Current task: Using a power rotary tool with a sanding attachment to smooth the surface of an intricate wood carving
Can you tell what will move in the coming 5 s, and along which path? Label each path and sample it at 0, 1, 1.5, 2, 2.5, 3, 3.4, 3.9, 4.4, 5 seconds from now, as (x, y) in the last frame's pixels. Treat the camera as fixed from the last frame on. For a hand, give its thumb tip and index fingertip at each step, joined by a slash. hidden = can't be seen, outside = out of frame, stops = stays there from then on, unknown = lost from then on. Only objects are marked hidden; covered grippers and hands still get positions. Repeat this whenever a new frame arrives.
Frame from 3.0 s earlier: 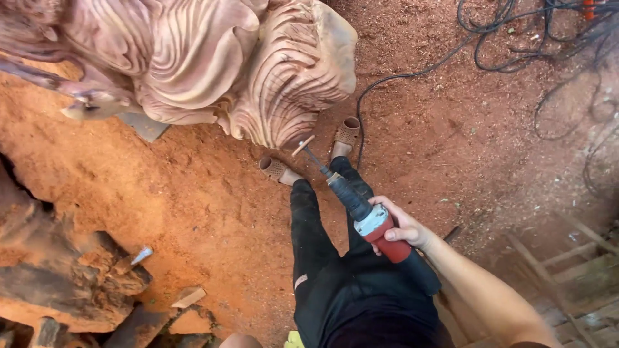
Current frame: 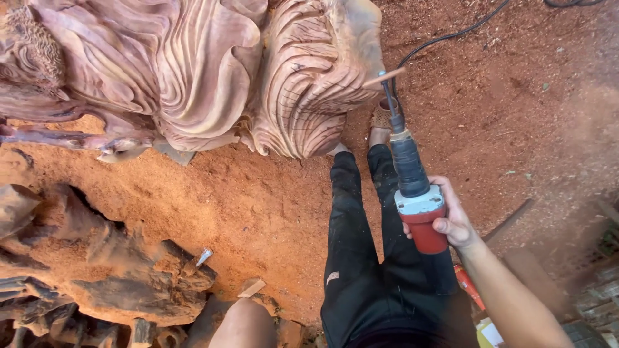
red and black rotary tool: (420, 201) (338, 175) (354, 175) (366, 174) (354, 160) (376, 161) (371, 156) (380, 141) (378, 138) (372, 138)
left hand: outside (346, 124)/(332, 96) (359, 125)/(353, 124) (348, 134)/(349, 132) (281, 207)/(270, 191) (258, 239)/(269, 203) (354, 112)/(347, 107) (349, 110)/(331, 101) (335, 118)/(337, 118) (328, 124)/(333, 124)
right hand: (439, 226)/(424, 181) (329, 191)/(345, 161) (343, 193)/(360, 158) (360, 198)/(367, 153) (357, 181)/(350, 143) (374, 183)/(375, 141) (371, 178)/(380, 138) (389, 165)/(382, 125) (393, 157)/(376, 123) (385, 157)/(363, 123)

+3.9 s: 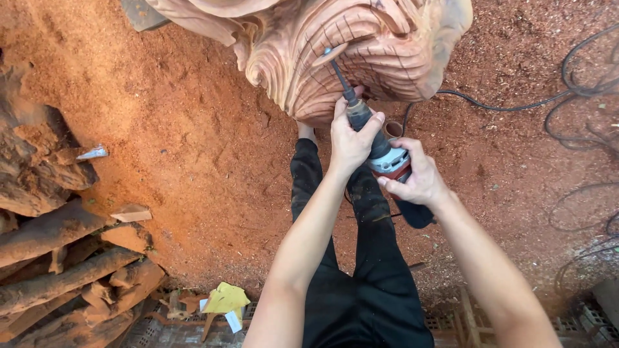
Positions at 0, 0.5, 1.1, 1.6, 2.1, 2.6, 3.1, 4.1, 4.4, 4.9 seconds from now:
red and black rotary tool: (389, 160) (394, 159) (392, 157) (391, 152) (391, 142) (387, 142) (386, 139) (391, 145) (391, 147) (386, 146)
left hand: (383, 116)/(368, 93) (369, 118)/(369, 116) (360, 119)/(361, 120) (367, 105)/(367, 108) (358, 101)/(364, 104) (355, 102)/(360, 106) (351, 105)/(354, 105) (365, 103)/(369, 106) (365, 104)/(369, 108) (359, 104)/(361, 107)
right hand: (380, 184)/(395, 144) (394, 182)/(397, 141) (393, 181)/(391, 137) (389, 177)/(393, 131) (395, 168)/(394, 122) (392, 167)/(390, 122) (391, 165)/(388, 119) (387, 169)/(393, 127) (389, 170)/(394, 128) (383, 170)/(387, 126)

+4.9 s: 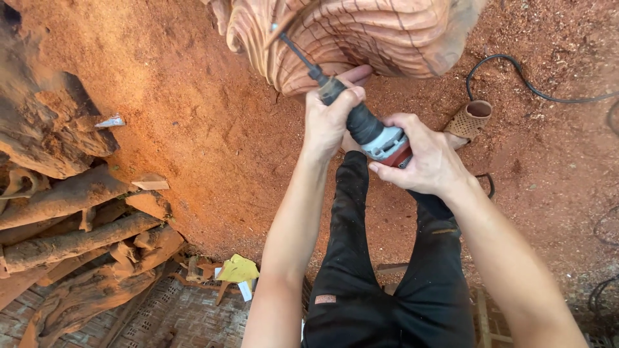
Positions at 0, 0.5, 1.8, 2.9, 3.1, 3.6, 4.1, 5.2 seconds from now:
red and black rotary tool: (385, 144) (396, 154) (351, 203) (348, 63) (346, 65) (339, 66) (334, 67) (329, 41)
left hand: (358, 95)/(361, 97) (389, 100)/(386, 99) (330, 153)/(339, 138) outside/(337, 5) outside outside outside/(319, 12) outside
right hand: (380, 170)/(389, 122) (380, 175)/(405, 132) (341, 224)/(355, 183) (340, 82)/(362, 50) (339, 88)/(359, 52) (338, 95)/(354, 53) (326, 89)/(345, 51) (297, 57)/(329, 29)

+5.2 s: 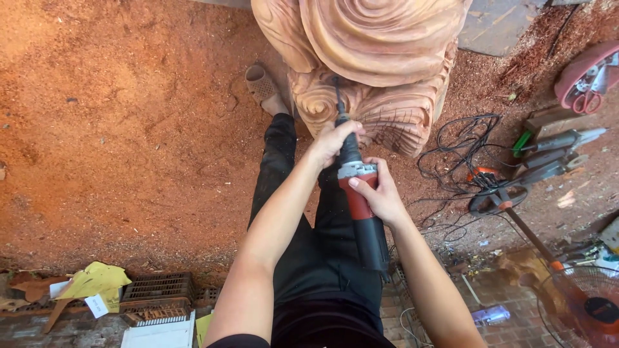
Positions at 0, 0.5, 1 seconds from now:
left hand: (360, 124)/(358, 133) (361, 123)/(358, 135) (345, 127)/(361, 124)

